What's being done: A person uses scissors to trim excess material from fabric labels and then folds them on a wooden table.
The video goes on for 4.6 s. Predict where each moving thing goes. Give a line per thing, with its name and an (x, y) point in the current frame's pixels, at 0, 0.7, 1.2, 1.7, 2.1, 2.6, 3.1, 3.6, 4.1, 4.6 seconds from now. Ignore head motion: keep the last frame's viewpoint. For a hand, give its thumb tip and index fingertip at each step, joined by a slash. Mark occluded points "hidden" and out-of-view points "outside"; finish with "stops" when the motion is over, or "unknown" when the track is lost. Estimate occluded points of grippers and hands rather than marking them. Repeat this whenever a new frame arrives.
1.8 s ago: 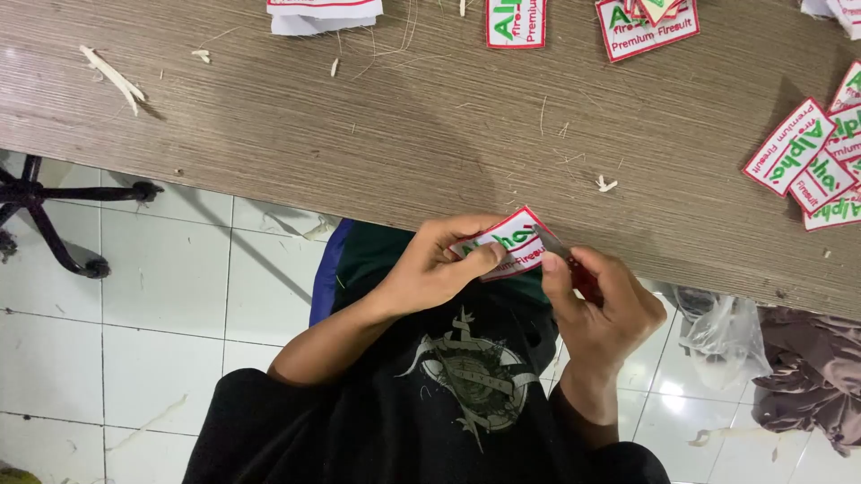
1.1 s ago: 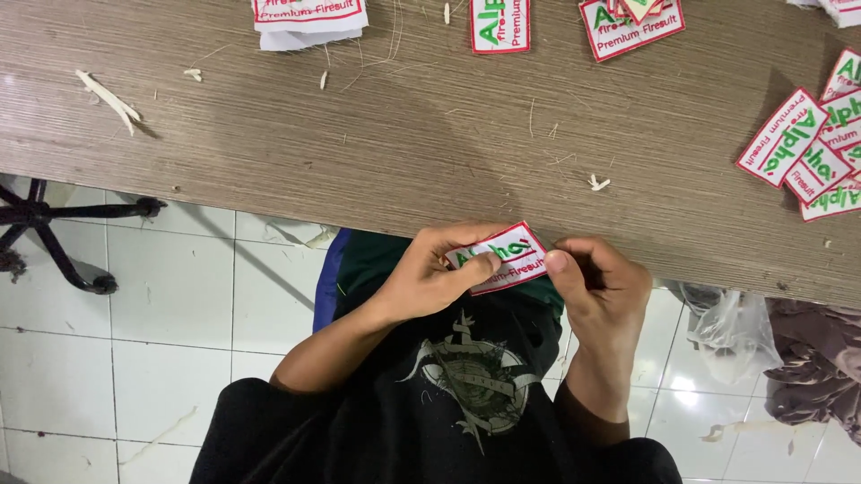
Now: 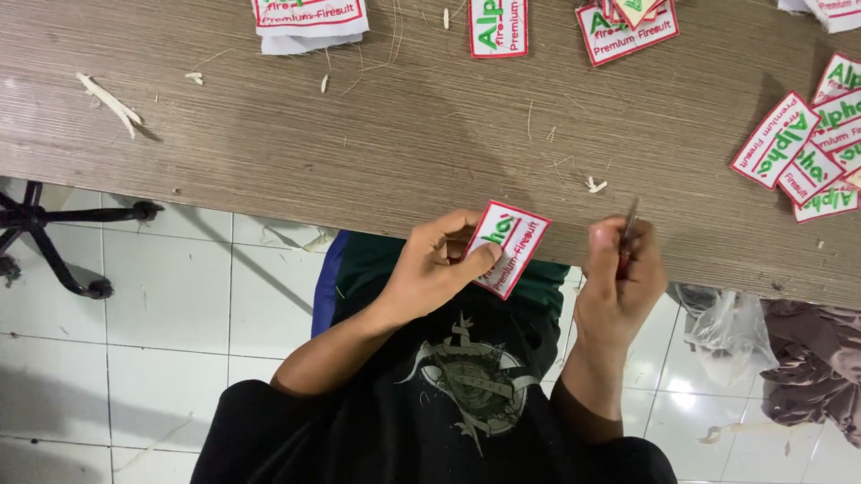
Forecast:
white Alpha fabric label with red border: (503, 247) (503, 250) (505, 251) (513, 261) (511, 245) (511, 244) (509, 247) (511, 243) (515, 253) (520, 245)
red-handled thread snips: (627, 237) (545, 252) (548, 253) (569, 255) (580, 256) (551, 253) (554, 250) (546, 256) (547, 252) (557, 275)
left hand: (500, 247)/(507, 228) (506, 238)/(519, 234) (507, 246)/(518, 237) (518, 249)/(524, 233) (506, 237)/(514, 215) (514, 242)/(520, 222) (514, 238)/(517, 213) (506, 235)/(513, 227) (515, 243)/(524, 244) (513, 233)/(515, 227)
right hand: (608, 226)/(593, 234) (529, 250)/(555, 248) (530, 254)/(551, 249) (529, 244)/(544, 253) (568, 256)/(576, 249) (533, 246)/(556, 247) (547, 246)/(549, 255) (528, 248)/(549, 264) (529, 243)/(544, 263) (538, 270)/(566, 266)

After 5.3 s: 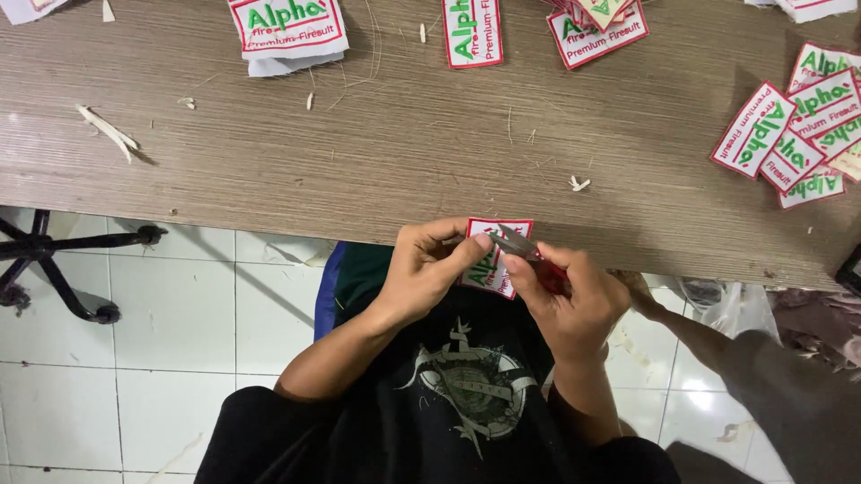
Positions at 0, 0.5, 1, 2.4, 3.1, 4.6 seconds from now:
white Alpha fabric label with red border: (496, 255) (495, 260) (501, 250) (509, 254) (504, 256) (486, 231)
red-handled thread snips: (534, 258) (534, 255) (540, 253) (543, 254) (553, 263) (509, 240)
left hand: (495, 239)/(501, 234) (497, 240)/(503, 233) (494, 231)/(501, 222) (504, 231)/(512, 223) (500, 232)/(502, 225) (473, 232)/(478, 218)
right hand: (513, 253)/(544, 242) (514, 251)/(545, 243) (515, 248)/(548, 243) (520, 251)/(553, 245) (501, 257)/(530, 254) (495, 217)/(504, 217)

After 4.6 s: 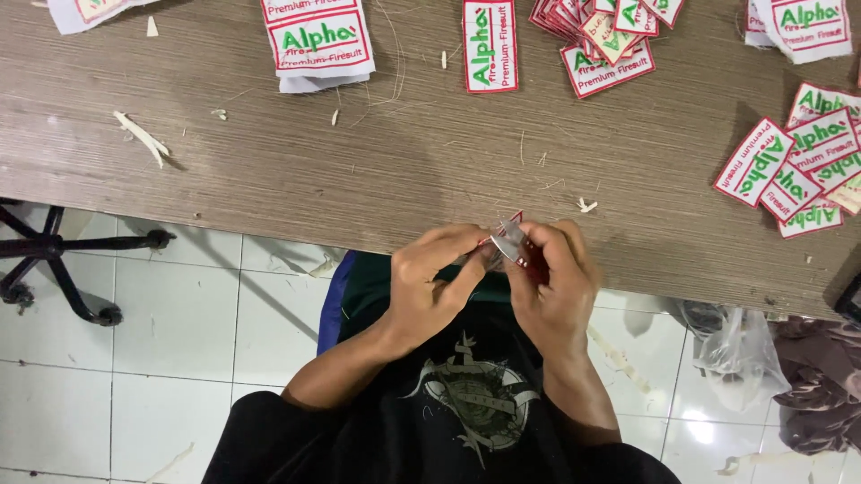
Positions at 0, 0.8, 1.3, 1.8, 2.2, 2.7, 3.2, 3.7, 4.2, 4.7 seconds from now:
white Alpha fabric label with red border: (500, 246) (512, 255) (556, 225) (498, 221) (491, 247) (483, 252) (474, 244) (463, 239) (467, 247) (467, 250)
red-handled thread snips: (522, 255) (577, 242) (623, 232) (536, 239) (532, 237) (529, 248) (554, 252) (530, 242) (561, 254) (535, 257)
left hand: (489, 246)/(494, 233) (440, 182)/(450, 171) (395, 174)/(387, 133) (463, 229)/(479, 219) (467, 235)/(485, 227) (465, 241)/(479, 229) (467, 243)/(474, 209) (458, 241)/(459, 246) (458, 241)/(458, 246) (466, 248)/(465, 255)
right hand: (509, 233)/(517, 233) (533, 239)/(535, 248) (582, 218)/(579, 239) (516, 249)/(542, 224) (510, 236)/(539, 214) (501, 243)/(525, 226) (518, 229)/(525, 231) (501, 234)/(539, 222) (547, 259)/(572, 242) (506, 252)/(540, 242)

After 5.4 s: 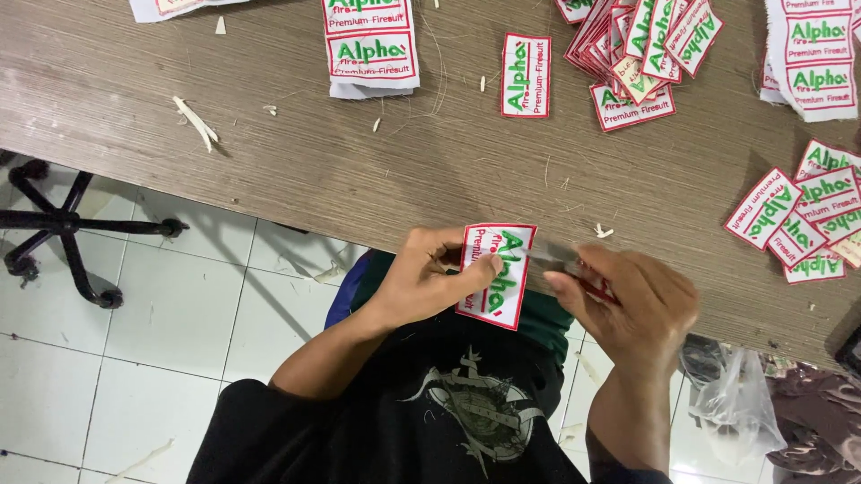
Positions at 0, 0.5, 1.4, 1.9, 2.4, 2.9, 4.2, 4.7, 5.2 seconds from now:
white Alpha fabric label with red border: (495, 274) (499, 280) (521, 258) (534, 241) (533, 242) (537, 242) (540, 237) (549, 256) (543, 217)
red-handled thread snips: (579, 273) (561, 271) (612, 267) (595, 257) (563, 260) (552, 269) (555, 279) (556, 292) (561, 261)
left hand: (492, 264)/(489, 274) (501, 268)/(489, 285) (511, 263)/(516, 241) (507, 243)/(507, 228) (512, 249)/(512, 235) (520, 256)/(523, 236) (510, 262)/(503, 210) (513, 275)/(518, 230) (514, 232)/(506, 189)
right hand: (552, 260)/(578, 248) (545, 274)/(568, 256) (552, 254)/(577, 238) (573, 266)/(596, 245) (544, 253)/(561, 262) (537, 263)/(556, 279) (530, 273)/(561, 281) (532, 292)/(564, 296) (537, 256)/(567, 251)

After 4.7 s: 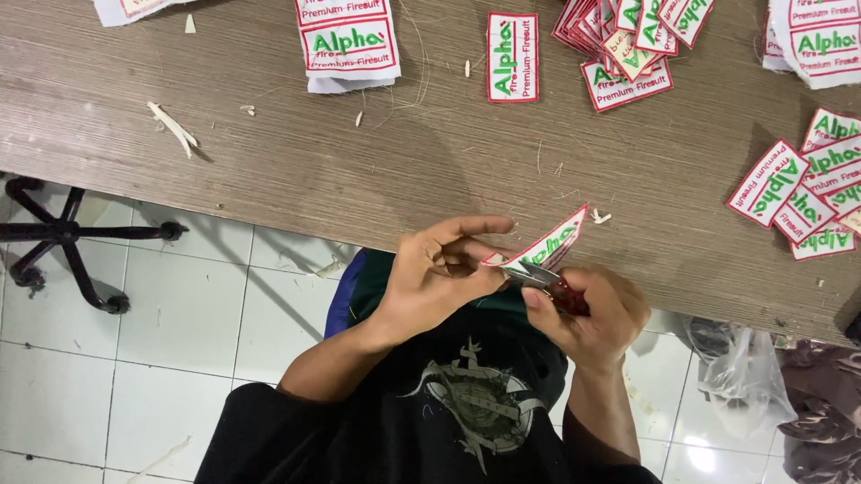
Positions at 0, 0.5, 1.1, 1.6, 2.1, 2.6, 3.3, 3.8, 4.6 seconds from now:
white Alpha fabric label with red border: (542, 250) (535, 210) (524, 226) (542, 236) (534, 246) (523, 254) (530, 238) (534, 234) (530, 249)
red-handled thread snips: (553, 285) (557, 253) (545, 258) (608, 236) (557, 261) (580, 257) (590, 252) (553, 256) (580, 262)
left hand: (505, 272)/(510, 224) (504, 227)/(495, 182) (503, 248)/(492, 189) (503, 241)/(509, 227) (510, 241)/(522, 221) (507, 245)/(516, 232) (504, 242)/(510, 222) (511, 241)/(517, 224) (502, 240)/(489, 181)
right hand: (528, 286)/(562, 288) (532, 249)/(563, 242) (522, 252)/(548, 253) (568, 226)/(572, 255) (530, 256)/(561, 253) (545, 248)/(561, 250) (566, 237)/(576, 243) (526, 252)/(559, 252) (551, 242)/(565, 254)

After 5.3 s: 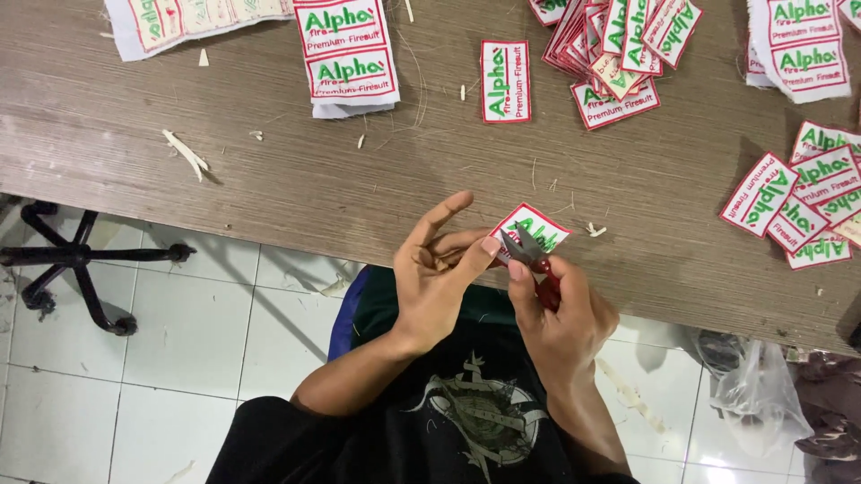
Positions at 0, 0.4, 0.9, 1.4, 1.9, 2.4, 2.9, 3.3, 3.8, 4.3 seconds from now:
white Alpha fabric label with red border: (527, 238) (529, 230) (522, 241) (526, 252) (514, 256) (510, 241) (511, 244) (511, 244) (520, 241) (511, 234)
red-handled thread snips: (538, 265) (535, 264) (537, 270) (549, 271) (565, 286) (554, 280) (543, 278) (552, 281) (571, 317) (600, 375)
left hand: (495, 242)/(470, 195) (500, 237)/(496, 214) (492, 250)/(467, 195) (491, 256)/(473, 205) (418, 179)/(433, 148) (493, 246)/(502, 243) (499, 260)/(502, 248) (493, 251)/(505, 246) (497, 253)/(509, 261) (490, 245)/(502, 253)
right hand: (517, 262)/(541, 266) (525, 268)/(539, 272) (519, 266)/(541, 277) (533, 264)/(544, 280) (537, 260)/(536, 279) (530, 279)/(561, 278) (517, 275)/(546, 279) (529, 281)/(557, 289) (535, 276)/(566, 276) (538, 353)/(540, 345)

